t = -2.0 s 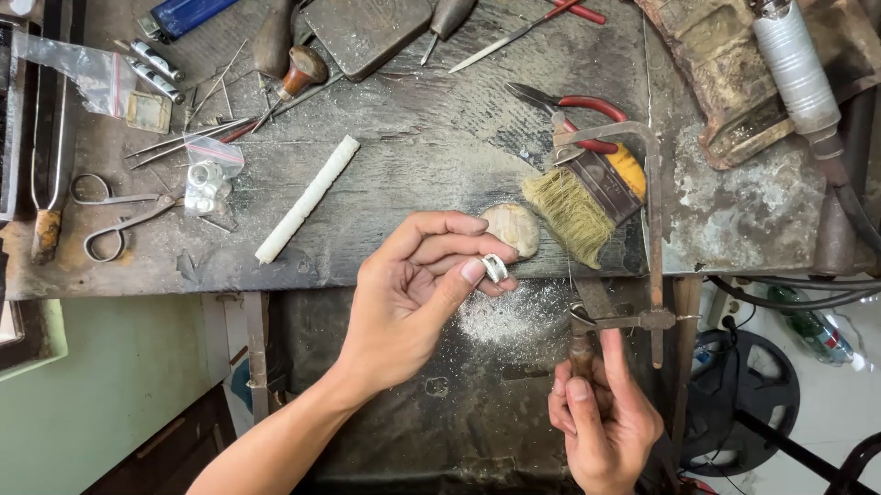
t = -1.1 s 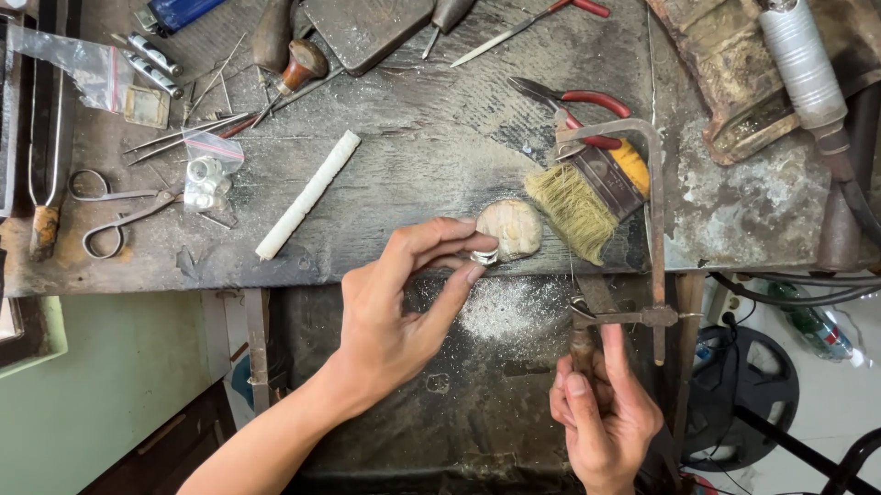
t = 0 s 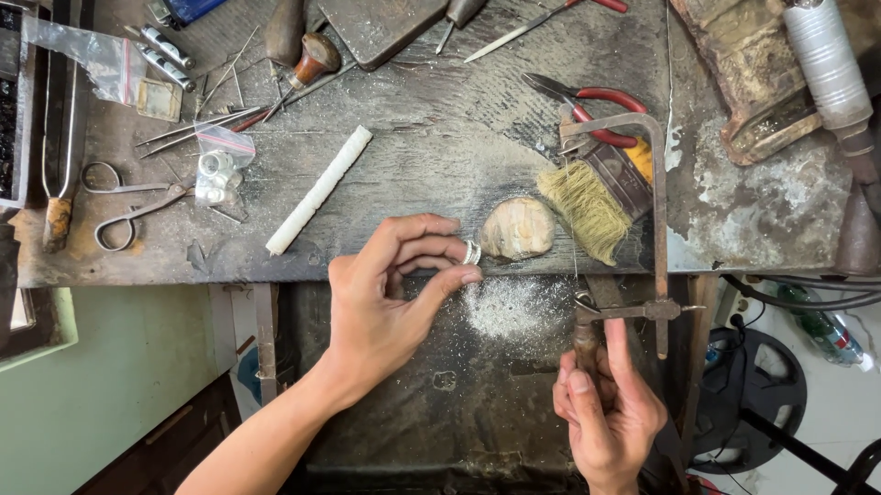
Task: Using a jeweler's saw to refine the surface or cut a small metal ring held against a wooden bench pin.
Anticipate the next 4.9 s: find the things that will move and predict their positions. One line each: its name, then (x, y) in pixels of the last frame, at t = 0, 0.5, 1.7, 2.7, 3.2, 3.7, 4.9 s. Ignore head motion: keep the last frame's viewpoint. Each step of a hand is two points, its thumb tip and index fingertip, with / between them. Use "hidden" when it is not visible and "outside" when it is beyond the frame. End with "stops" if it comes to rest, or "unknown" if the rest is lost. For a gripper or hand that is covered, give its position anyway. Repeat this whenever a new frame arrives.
small silver ring: (472, 253) (439, 218) (444, 217) (444, 217) (452, 215) (526, 229) (521, 235)
jeweler's saw: (661, 250) (669, 252) (807, 329) (563, 327) (696, 299) (708, 287) (526, 269)
white wax stick: (319, 191) (319, 191) (328, 183) (397, 287) (293, 156) stops
left hand: (480, 277)/(451, 230) (440, 234)/(443, 235) (337, 193)/(322, 164) (396, 293)/(411, 249) (462, 230)/(474, 204) (541, 238)/(545, 215) (526, 233)/(521, 242)
right hand: (578, 376)/(614, 323) (582, 379)/(620, 325) (585, 412)/(673, 375) (547, 414)/(563, 392) (607, 404)/(667, 368) (599, 400)/(669, 348) (548, 352)/(557, 330)

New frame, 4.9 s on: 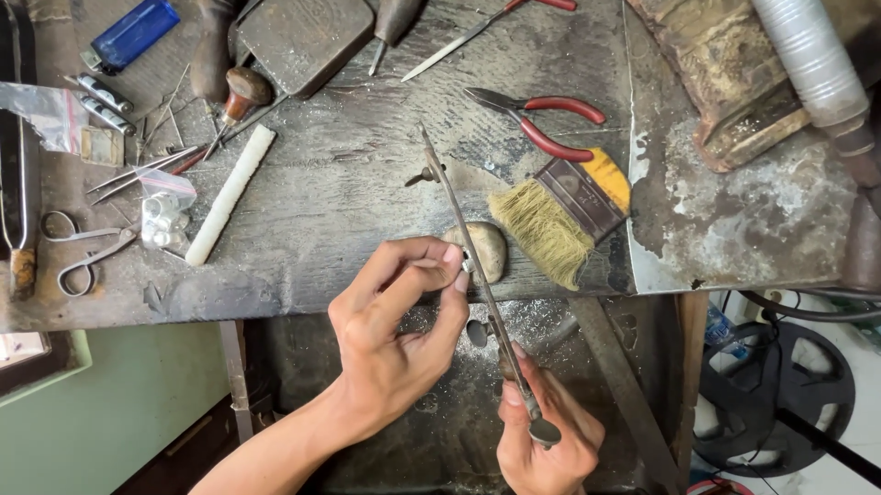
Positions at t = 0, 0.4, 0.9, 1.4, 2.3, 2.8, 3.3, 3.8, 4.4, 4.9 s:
small silver ring: (465, 267) (467, 266) (466, 266) (466, 265) (466, 262) (468, 262) (469, 261) (468, 262) (469, 260) (435, 259)
jeweler's saw: (487, 296) (486, 296) (488, 296) (490, 296) (471, 302) (434, 312) (424, 311) (452, 310) (516, 329) (576, 309)
left hand: (459, 271)/(453, 282) (461, 270)/(455, 284) (461, 269)/(458, 283) (458, 270)/(458, 281) (455, 273)/(452, 285) (459, 273)/(456, 269) (461, 273)/(455, 265) (458, 267)/(455, 276) (459, 269)/(459, 276) (427, 272)/(427, 276)
right hand: (510, 386)/(520, 361) (509, 384)/(518, 362) (509, 385)/(520, 359) (509, 383)/(522, 359) (499, 377)/(512, 354) (501, 377)/(507, 350) (505, 375)/(509, 346) (511, 375)/(510, 352) (531, 418)/(534, 390) (552, 416)/(552, 373)

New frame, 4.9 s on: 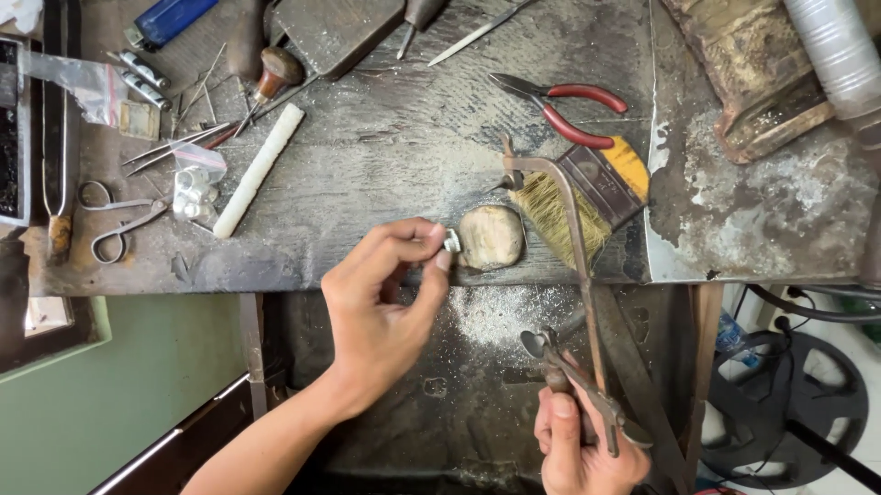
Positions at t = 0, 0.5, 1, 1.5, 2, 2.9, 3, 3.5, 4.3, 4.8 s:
jeweler's saw: (588, 296) (514, 281) (500, 276) (479, 302) (531, 275) (475, 287) (475, 291) (475, 292) (519, 277) (511, 273)
left hand: (445, 251)/(444, 254) (431, 258)/(431, 267) stops
right hand: (561, 399)/(561, 359) (495, 382)/(501, 355) (473, 376)/(480, 347) (467, 398)/(478, 378) (477, 384)/(481, 349) (464, 378)/(473, 356) (461, 386)/(472, 365) (463, 388)/(472, 366) (479, 385)/(488, 350) (471, 382)/(483, 350)

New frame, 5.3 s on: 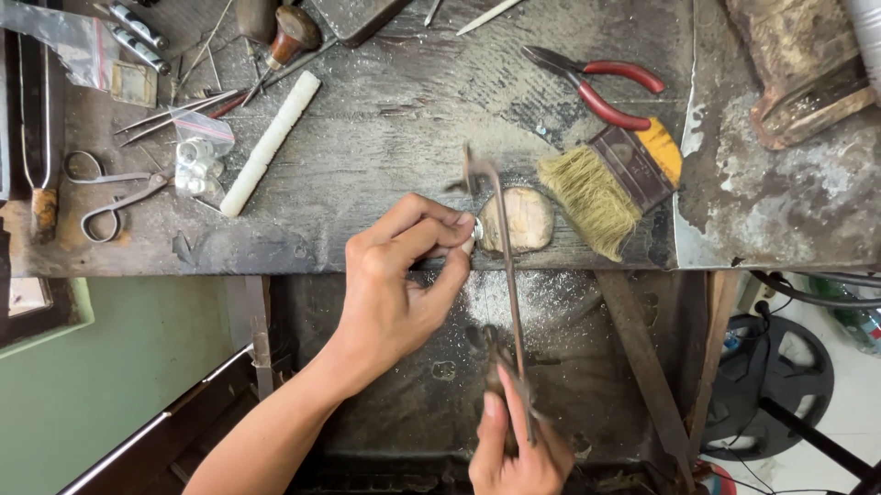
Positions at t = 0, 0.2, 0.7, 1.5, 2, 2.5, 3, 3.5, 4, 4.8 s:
jeweler's saw: (512, 292) (501, 266) (501, 294) (493, 287) (504, 273) (498, 263) (497, 263) (486, 263) (497, 291) (461, 263)
right hand: (493, 398)/(497, 375) (484, 366)/(496, 339) (482, 393)/(496, 370) (476, 381)/(485, 357) (490, 373)/(504, 351) (488, 364)/(498, 343) (485, 362)/(499, 340) (480, 364)/(496, 344) (480, 387)/(491, 368) (488, 357)/(497, 328)

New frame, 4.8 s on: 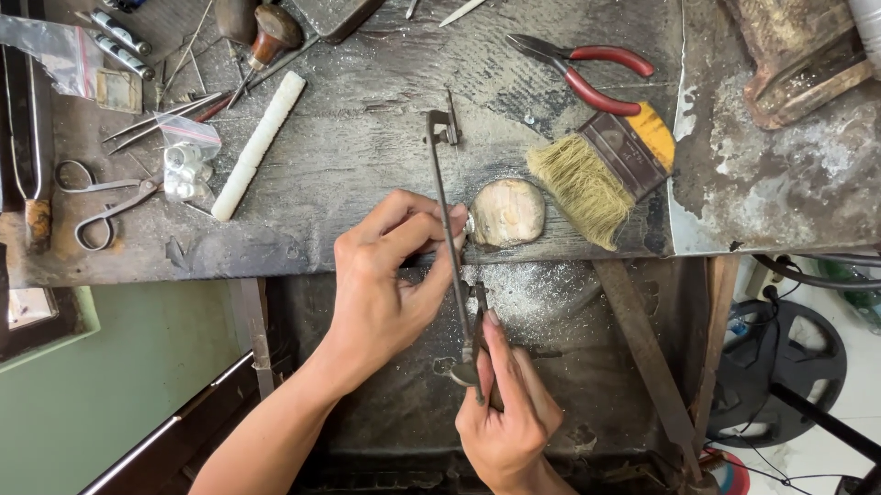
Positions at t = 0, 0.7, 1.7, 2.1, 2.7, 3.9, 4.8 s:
jeweler's saw: (453, 258) (444, 292) (493, 288) (492, 256) (489, 269) (416, 287) (458, 292)
left hand: (463, 224)/(445, 255) (463, 229)/(463, 231) (457, 234)/(460, 237) stops
right hand: (483, 352)/(491, 322) (478, 375)/(488, 347) (481, 390)/(495, 365) (479, 363)/(488, 336) (478, 367)/(487, 343) (473, 368)/(487, 343) (485, 389)/(499, 353)

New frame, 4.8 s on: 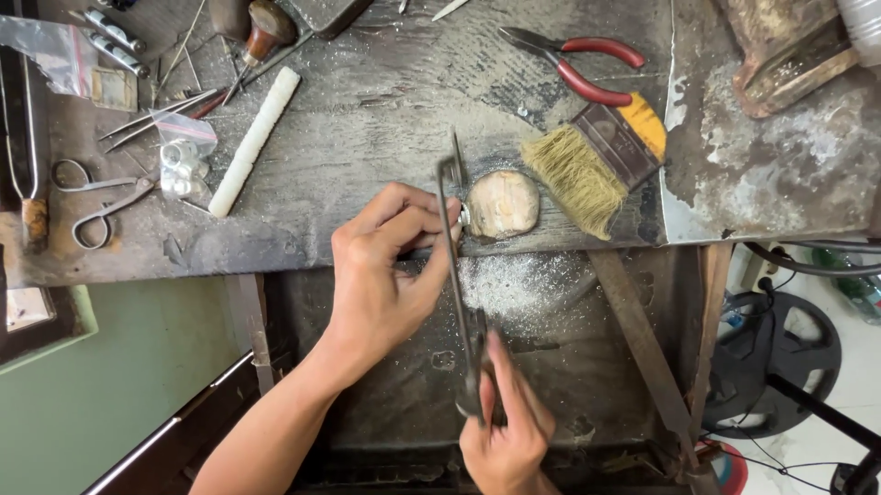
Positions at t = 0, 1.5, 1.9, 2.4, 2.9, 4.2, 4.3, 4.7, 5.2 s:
jeweler's saw: (456, 285) (512, 277) (486, 271) (489, 280) (502, 254) (492, 260) (497, 284) (509, 245) (502, 242)
right hand: (484, 380)/(496, 344) (490, 384)/(492, 347) (484, 373)/(492, 342) (484, 381)/(493, 353) (491, 360)/(499, 326) (475, 362)/(485, 324) (483, 384)/(488, 357) (489, 350)/(491, 311) (484, 346)/(490, 311)

